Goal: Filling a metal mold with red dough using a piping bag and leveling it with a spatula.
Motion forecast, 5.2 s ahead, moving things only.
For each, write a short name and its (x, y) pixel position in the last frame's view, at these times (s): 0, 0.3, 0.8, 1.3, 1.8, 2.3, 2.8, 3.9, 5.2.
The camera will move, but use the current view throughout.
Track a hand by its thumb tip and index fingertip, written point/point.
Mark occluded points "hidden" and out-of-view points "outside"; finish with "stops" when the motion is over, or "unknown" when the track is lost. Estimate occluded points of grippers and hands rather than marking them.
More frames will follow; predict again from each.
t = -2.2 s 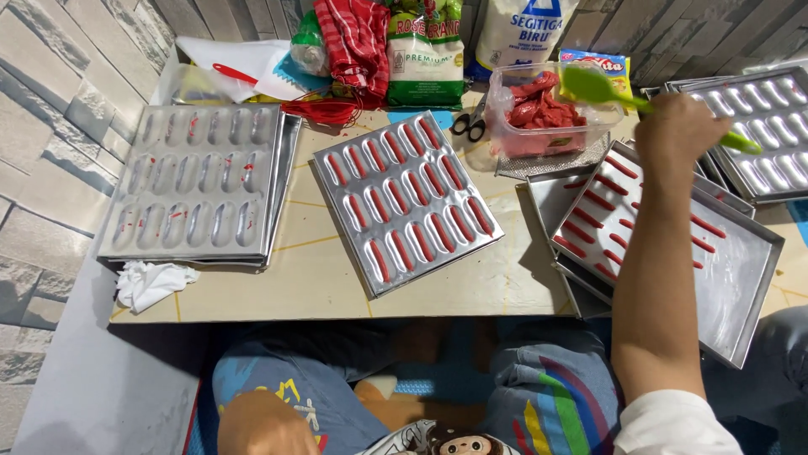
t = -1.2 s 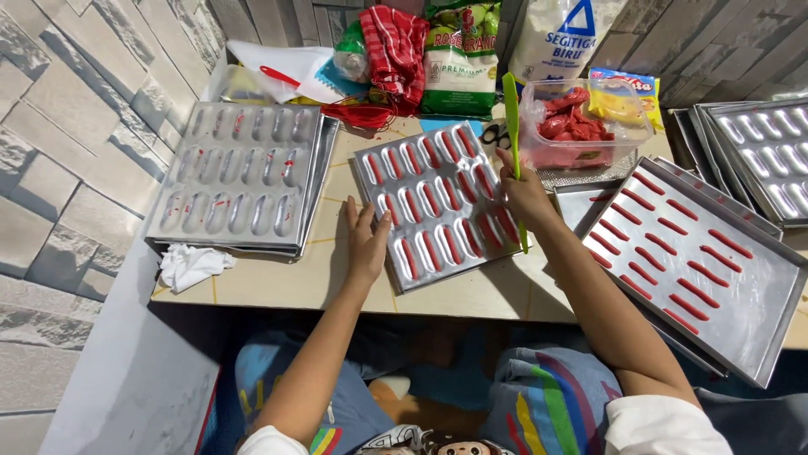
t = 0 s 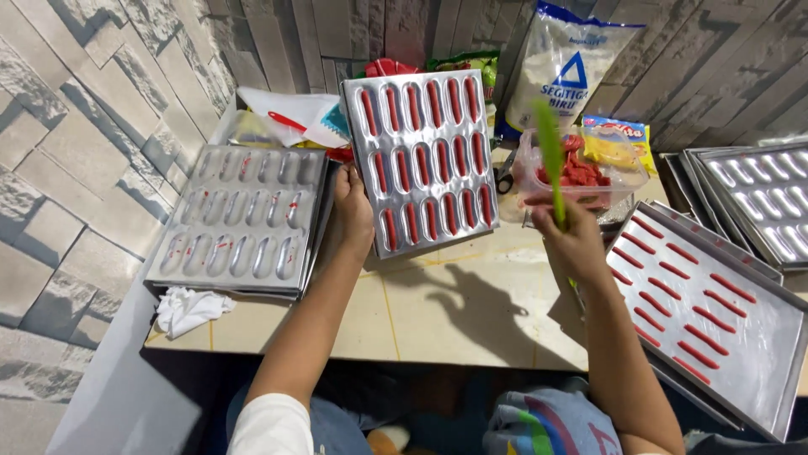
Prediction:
green silicone spatula: (558, 202) (531, 187) (518, 227) (473, 270) (455, 271) (454, 273) (475, 269) (487, 275) (507, 258)
metal mold tray with oval cavities filled with red dough: (423, 164) (420, 170) (427, 171) (434, 177) (441, 178) (438, 178) (440, 181) (442, 183) (456, 188)
left hand: (355, 171)/(363, 163) (353, 176)/(358, 166) (356, 177)/(365, 168) (362, 187)/(367, 172) (365, 196)/(365, 176) (363, 195)/(372, 183) (357, 192)/(369, 184) (355, 186)/(371, 186) (366, 200)/(375, 186)
right hand: (541, 212)/(527, 201) (530, 208)/(530, 170) (494, 237)/(497, 214) (451, 261)/(459, 257) (431, 262)/(439, 256) (432, 263)/(442, 258) (457, 259)/(463, 256) (464, 268)/(473, 261) (494, 249)/(506, 244)

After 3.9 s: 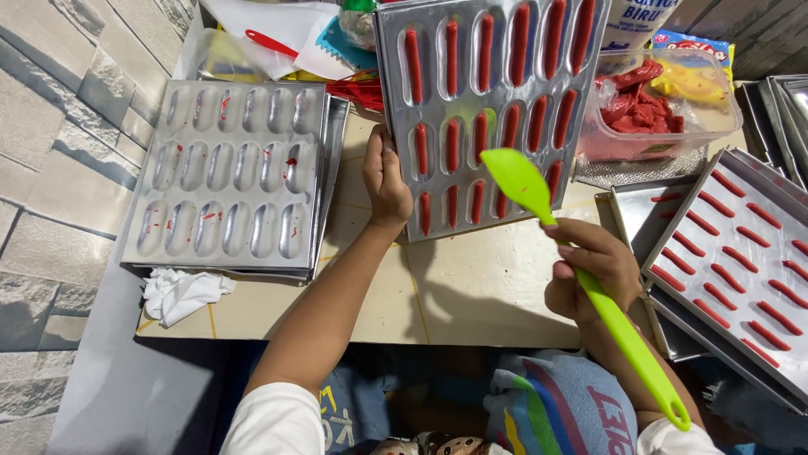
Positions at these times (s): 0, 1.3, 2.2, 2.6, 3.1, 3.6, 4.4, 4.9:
green silicone spatula: (581, 276) (616, 257) (614, 251) (608, 269) (601, 257) (643, 254) (639, 240) (645, 240)
metal mold tray with oval cavities filled with red dough: (486, 124) (502, 129) (502, 130) (480, 127) (486, 126) (489, 128) (498, 128) (499, 128)
left hand: (385, 140)/(407, 139) (397, 157)/(409, 136) (390, 149)/(410, 144) (381, 147)/(397, 139) (382, 145)/(401, 139) (388, 150)/(404, 133) (393, 155)/(404, 132) (392, 157)/(404, 134)
right hand: (550, 267)/(556, 251) (598, 245)/(613, 234) (596, 250)/(599, 228) (581, 243)/(578, 240) (578, 228)/(569, 228) (622, 238)/(629, 224) (626, 232)/(639, 217) (634, 235)/(643, 215)

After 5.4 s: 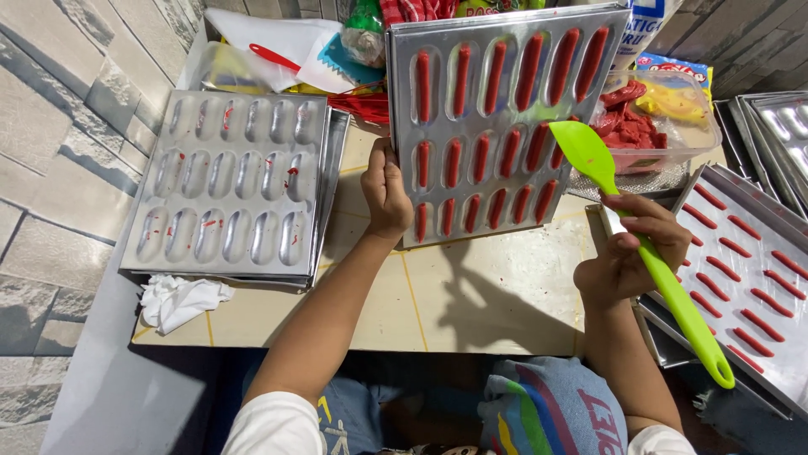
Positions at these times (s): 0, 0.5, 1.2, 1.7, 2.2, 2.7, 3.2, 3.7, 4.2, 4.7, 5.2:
green silicone spatula: (641, 245) (636, 257) (637, 251) (648, 234) (674, 234) (675, 229) (683, 254) (665, 253) (663, 251) (658, 252) (658, 261)
right hand: (636, 243)/(642, 222) (618, 238)/(618, 229) (618, 235)/(620, 223) (633, 222)/(635, 208) (678, 238)/(677, 216) (665, 231)/(669, 208) (682, 260)/(681, 230) (645, 247)/(650, 226) (643, 246)/(650, 226) (635, 246)/(646, 226) (632, 249)/(645, 233)

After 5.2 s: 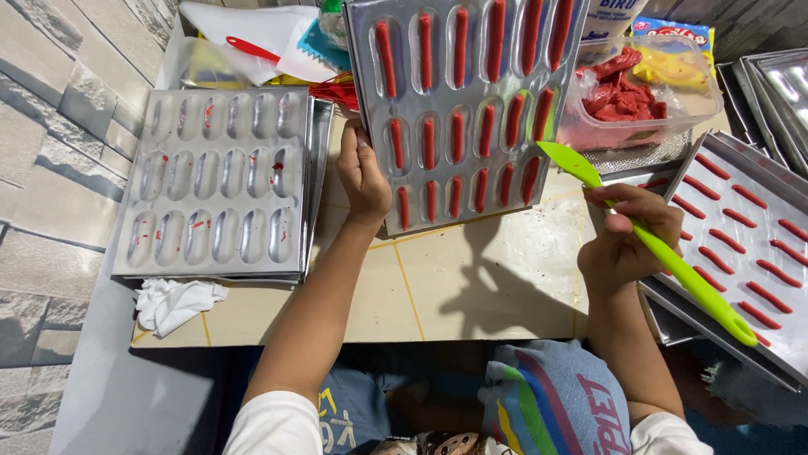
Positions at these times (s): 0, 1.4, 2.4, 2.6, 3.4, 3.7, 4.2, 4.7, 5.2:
green silicone spatula: (644, 235) (647, 232) (647, 225) (650, 232) (657, 225) (661, 233) (642, 252) (629, 244) (634, 235)
metal mold tray with oval cavities filled with red dough: (465, 120) (464, 119) (476, 119) (478, 120) stops
left hand: (364, 146)/(378, 136) (363, 146)/(377, 131) (368, 149)/(377, 119) stops
right hand: (615, 224)/(631, 206) (649, 230)/(642, 204) (642, 231)/(652, 203) (647, 253)/(659, 216) (653, 239)/(662, 207) (658, 251)/(667, 213) (636, 273)/(647, 240) (611, 257)/(619, 228) (624, 251)/(640, 222)

